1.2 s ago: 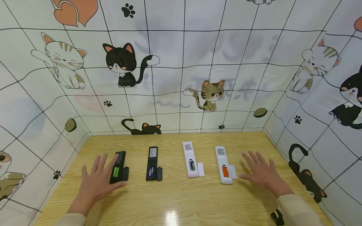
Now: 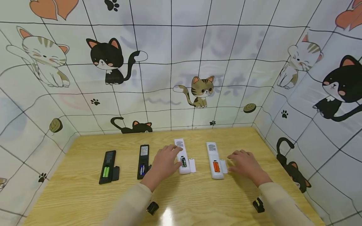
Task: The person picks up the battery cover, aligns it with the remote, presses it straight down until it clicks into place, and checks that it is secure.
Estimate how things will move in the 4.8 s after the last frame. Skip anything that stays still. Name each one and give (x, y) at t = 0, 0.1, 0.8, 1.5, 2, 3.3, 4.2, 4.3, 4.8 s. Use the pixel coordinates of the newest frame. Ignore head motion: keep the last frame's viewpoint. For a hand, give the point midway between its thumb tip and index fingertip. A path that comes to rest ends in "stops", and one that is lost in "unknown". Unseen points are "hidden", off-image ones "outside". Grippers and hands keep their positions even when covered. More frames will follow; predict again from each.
white remote with orange batteries: (214, 160) (214, 160) (214, 160) (214, 160) (214, 159) (218, 159) (211, 156) (211, 156) (204, 159)
left hand: (184, 157) (191, 157) (215, 167) (218, 169) (220, 169) (220, 165) (212, 161) (212, 161) (204, 165)

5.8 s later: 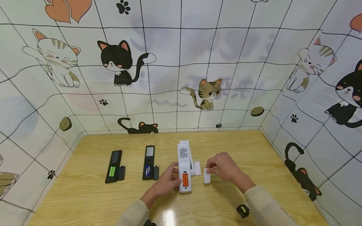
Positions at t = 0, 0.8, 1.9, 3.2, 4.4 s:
white battery cover: (207, 176) (198, 178) (185, 179) stops
right hand: (208, 172) (199, 173) (186, 173) (187, 175) (189, 169)

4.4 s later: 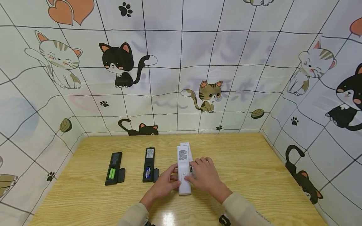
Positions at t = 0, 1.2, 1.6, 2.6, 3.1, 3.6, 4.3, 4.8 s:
white remote with orange batteries: (184, 169) (184, 169) (184, 169) (184, 169) (185, 168) (186, 166) (199, 161) (216, 162)
white battery cover: (185, 183) (185, 183) (185, 182) (185, 183) (185, 182) (186, 178) (201, 173) (217, 173)
left hand: (183, 173) (183, 173) (184, 172) (184, 172) (184, 172) (185, 168) (199, 163) (216, 165)
right hand: (190, 172) (190, 171) (190, 173) (190, 172) (190, 170) (194, 166) (219, 159) (234, 160)

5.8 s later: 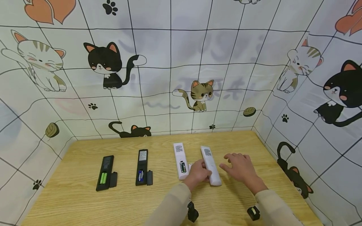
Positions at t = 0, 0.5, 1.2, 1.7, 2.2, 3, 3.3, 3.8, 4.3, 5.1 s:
white remote with orange batteries: (211, 165) (211, 166) (211, 167) (200, 155) stops
left hand: (213, 168) (211, 168) (209, 165) (200, 157) (180, 154) (176, 158) (177, 157) (180, 157) stops
right hand: (225, 162) (224, 163) (223, 164) (216, 164) (201, 165) (195, 168) stops

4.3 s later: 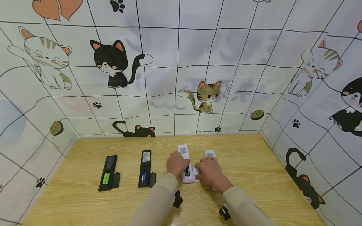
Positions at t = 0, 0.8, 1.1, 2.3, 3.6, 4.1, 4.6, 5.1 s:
white remote with dark batteries: (185, 163) (187, 163) (186, 163) (181, 166) (173, 173) stops
white battery cover: (196, 174) (196, 174) (196, 174) (197, 179) (188, 184) (187, 186) (177, 187) (175, 186)
left hand: (187, 160) (186, 159) (185, 158) (182, 154) (174, 161) stops
right hand: (197, 172) (198, 173) (197, 173) (198, 170) (189, 175) (188, 177) (179, 178) (178, 177)

